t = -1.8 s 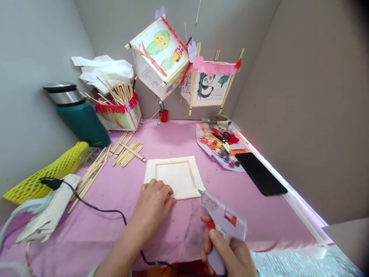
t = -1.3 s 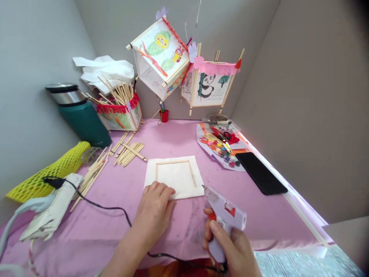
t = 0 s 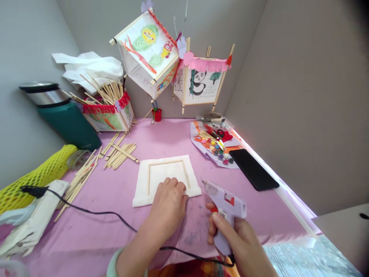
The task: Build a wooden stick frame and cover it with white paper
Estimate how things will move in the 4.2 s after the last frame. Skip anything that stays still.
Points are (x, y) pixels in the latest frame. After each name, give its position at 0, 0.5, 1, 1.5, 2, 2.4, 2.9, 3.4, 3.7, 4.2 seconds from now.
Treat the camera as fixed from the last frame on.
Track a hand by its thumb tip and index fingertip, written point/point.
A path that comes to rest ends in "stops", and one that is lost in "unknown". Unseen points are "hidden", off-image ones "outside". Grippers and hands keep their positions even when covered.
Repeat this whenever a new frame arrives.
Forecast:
lilac hot glue gun: (225, 207) (217, 208) (212, 208) (208, 209) (210, 209) (213, 208) (216, 209) (220, 208) stops
left hand: (182, 194)/(184, 196) (184, 197)/(189, 201) (186, 205)/(193, 202) (185, 207)/(190, 206) (184, 208)/(189, 207) (185, 207)/(190, 206) (183, 204)/(188, 201) (187, 209)/(194, 204) (186, 207)/(193, 198) (188, 199)/(190, 203)
right hand: (211, 210)/(205, 213) (204, 210)/(206, 232) (200, 210)/(204, 238) (198, 210)/(200, 240) (200, 210)/(202, 238) (202, 210)/(206, 239) (204, 211)/(209, 243) (208, 209)/(210, 240) stops

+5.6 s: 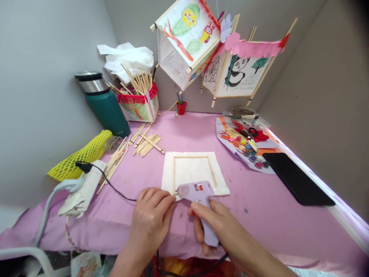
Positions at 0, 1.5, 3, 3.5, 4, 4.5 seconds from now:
lilac hot glue gun: (198, 197) (198, 198) (221, 198) (221, 197) (220, 194) (198, 172)
left hand: (172, 201)/(178, 200) (172, 202)/(176, 201) (173, 195)/(178, 193) (182, 199)/(187, 192) (183, 195)/(188, 192) (206, 202)/(204, 198)
right hand: (191, 201)/(189, 215) (192, 204)/(192, 220) (209, 208)/(208, 206) (210, 208)/(210, 222) (212, 203)/(206, 210) (199, 180)/(187, 177)

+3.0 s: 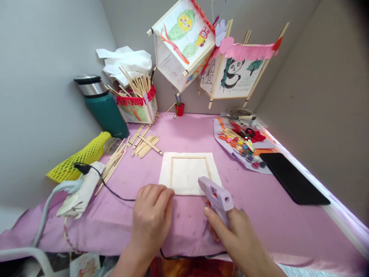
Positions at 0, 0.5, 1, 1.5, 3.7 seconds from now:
lilac hot glue gun: (217, 198) (217, 197) (216, 194) (195, 172) (142, 141)
left hand: (170, 195)/(175, 193) (178, 199)/(184, 192) (180, 195)/(185, 192) (200, 201)/(200, 197) (185, 191)/(189, 192)
right hand: (205, 207)/(205, 206) (206, 208)/(207, 221) (208, 202)/(202, 210) (194, 180)/(183, 177) (200, 190)/(196, 197)

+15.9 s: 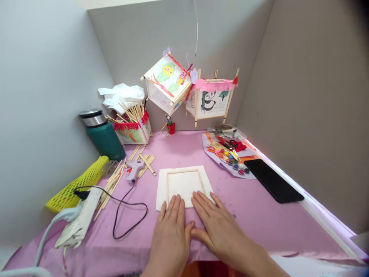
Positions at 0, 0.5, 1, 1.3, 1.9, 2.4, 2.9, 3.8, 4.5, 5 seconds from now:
white paper with wooden stick frame: (184, 186) (184, 186) (185, 186) (184, 185) (192, 188) (192, 194) stops
left hand: (190, 221)/(186, 201) (188, 210)/(181, 189) (179, 172)/(175, 166) (176, 166)/(172, 165) (167, 192)/(168, 184) (169, 196)/(171, 189) (174, 211)/(176, 205) (186, 220)/(188, 216) (182, 213)/(188, 218) (182, 209)/(185, 212)
right hand: (191, 232)/(190, 200) (199, 214)/(196, 191) (215, 190)/(214, 191) (216, 188)/(213, 192) (209, 158)/(207, 157) (217, 201)/(221, 208) (218, 226)/(218, 223) (220, 221)/(215, 221) (218, 216)/(215, 220) (215, 208)/(216, 213)

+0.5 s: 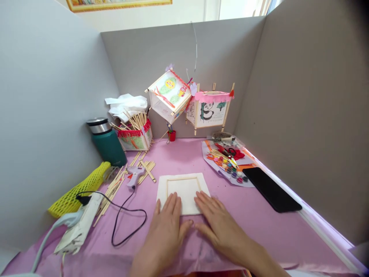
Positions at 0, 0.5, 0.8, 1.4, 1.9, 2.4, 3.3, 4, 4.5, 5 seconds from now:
white paper with wooden stick frame: (183, 193) (184, 194) (183, 192) (191, 195) (191, 201) (189, 202) (189, 201) stops
left hand: (187, 217)/(180, 196) (179, 178)/(175, 173) (176, 173)/(172, 171) (166, 199)/(168, 190) (168, 203)/(171, 196) (173, 218)/(175, 212) (184, 227)/(187, 224) (181, 220)/(187, 225) (181, 216)/(184, 220) (182, 219)/(188, 213)
right hand: (198, 221)/(195, 198) (214, 198)/(213, 199) (215, 196)/(212, 200) (207, 165)/(206, 165) (215, 209)/(220, 216) (217, 234)/(216, 232) (218, 229)/(213, 229) (216, 225)/(213, 229) (214, 217)/(215, 221) (215, 216)/(216, 219)

